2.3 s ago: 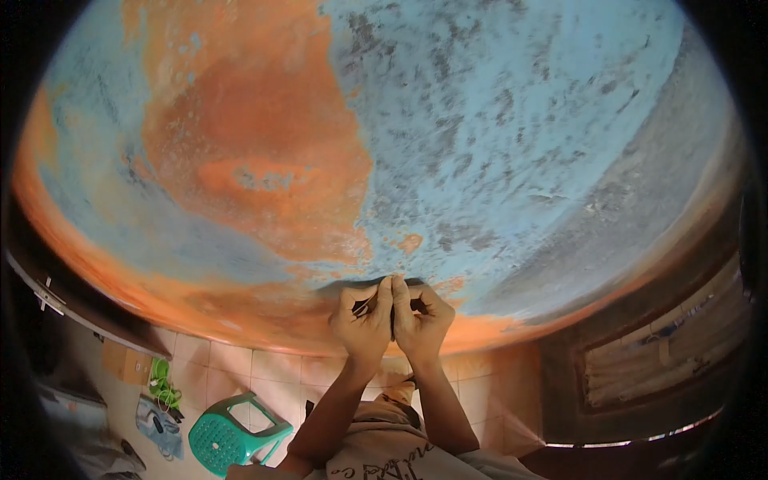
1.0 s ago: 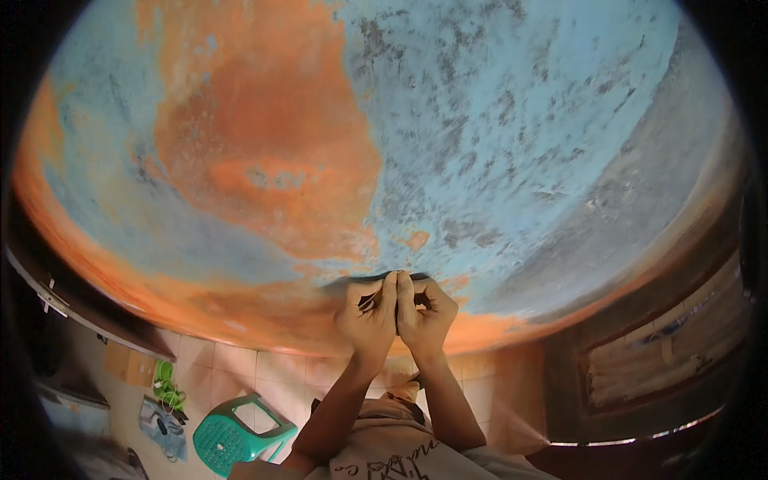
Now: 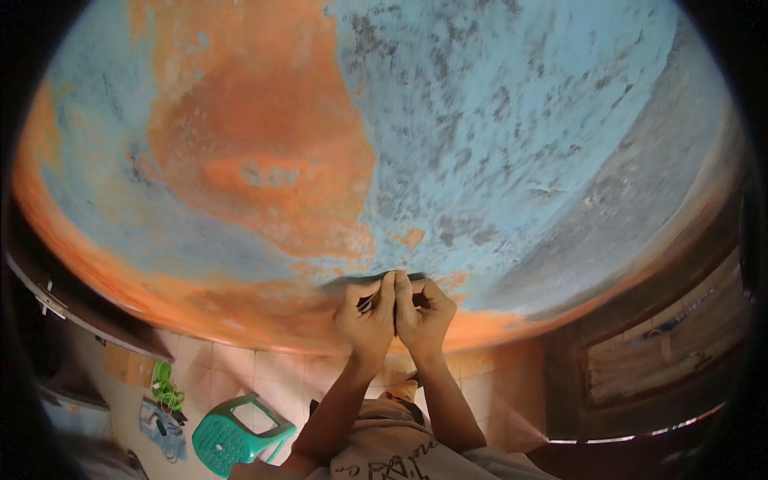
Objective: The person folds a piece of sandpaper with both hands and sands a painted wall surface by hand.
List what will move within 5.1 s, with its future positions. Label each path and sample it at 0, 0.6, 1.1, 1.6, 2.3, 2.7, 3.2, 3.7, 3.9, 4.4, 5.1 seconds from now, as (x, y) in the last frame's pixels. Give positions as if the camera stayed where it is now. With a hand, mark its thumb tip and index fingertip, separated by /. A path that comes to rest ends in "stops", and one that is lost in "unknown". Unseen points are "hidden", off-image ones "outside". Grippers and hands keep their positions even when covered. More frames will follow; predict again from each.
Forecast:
left hand: (389, 277)/(379, 288) (390, 277)/(380, 286) (390, 277)/(381, 290) (391, 282)/(384, 293) (389, 280)/(383, 293) (390, 281)/(382, 294) (391, 282)/(382, 294) (390, 279)/(381, 289) (392, 282)/(384, 292) (391, 278)/(381, 288) (390, 296)/(387, 289)

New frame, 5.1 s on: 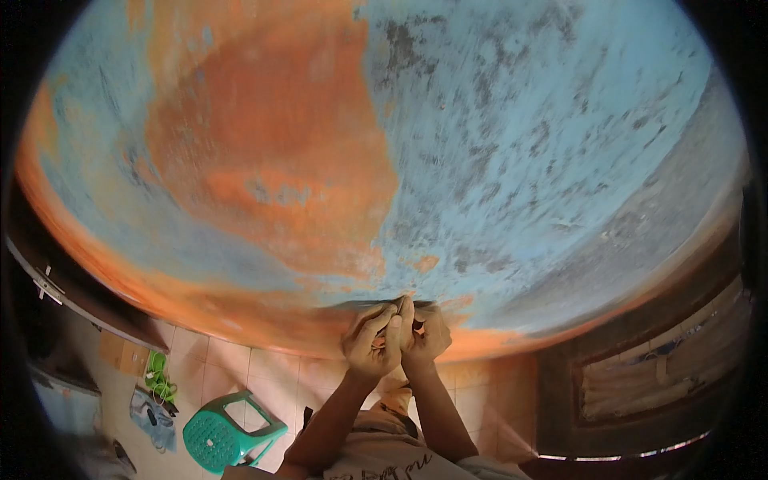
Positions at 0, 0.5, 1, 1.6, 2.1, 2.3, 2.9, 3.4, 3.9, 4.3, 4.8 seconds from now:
left hand: (393, 317)/(391, 309) (391, 315)/(388, 309) (393, 314)/(390, 308) (395, 312)/(392, 307) (395, 314)/(391, 310) (394, 311)/(390, 308) (393, 310)/(392, 308) (400, 310)/(399, 307) stops

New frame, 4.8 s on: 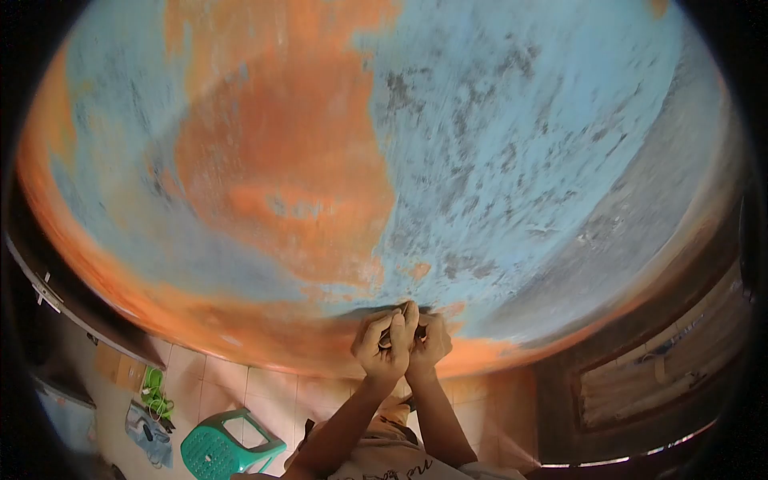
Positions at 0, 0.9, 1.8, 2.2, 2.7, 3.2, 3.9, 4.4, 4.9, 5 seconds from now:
right hand: (403, 313)/(412, 318) (404, 309)/(414, 317) (403, 303)/(414, 311) (405, 306)/(412, 313) (406, 307)/(414, 313) (408, 305)/(418, 315) stops

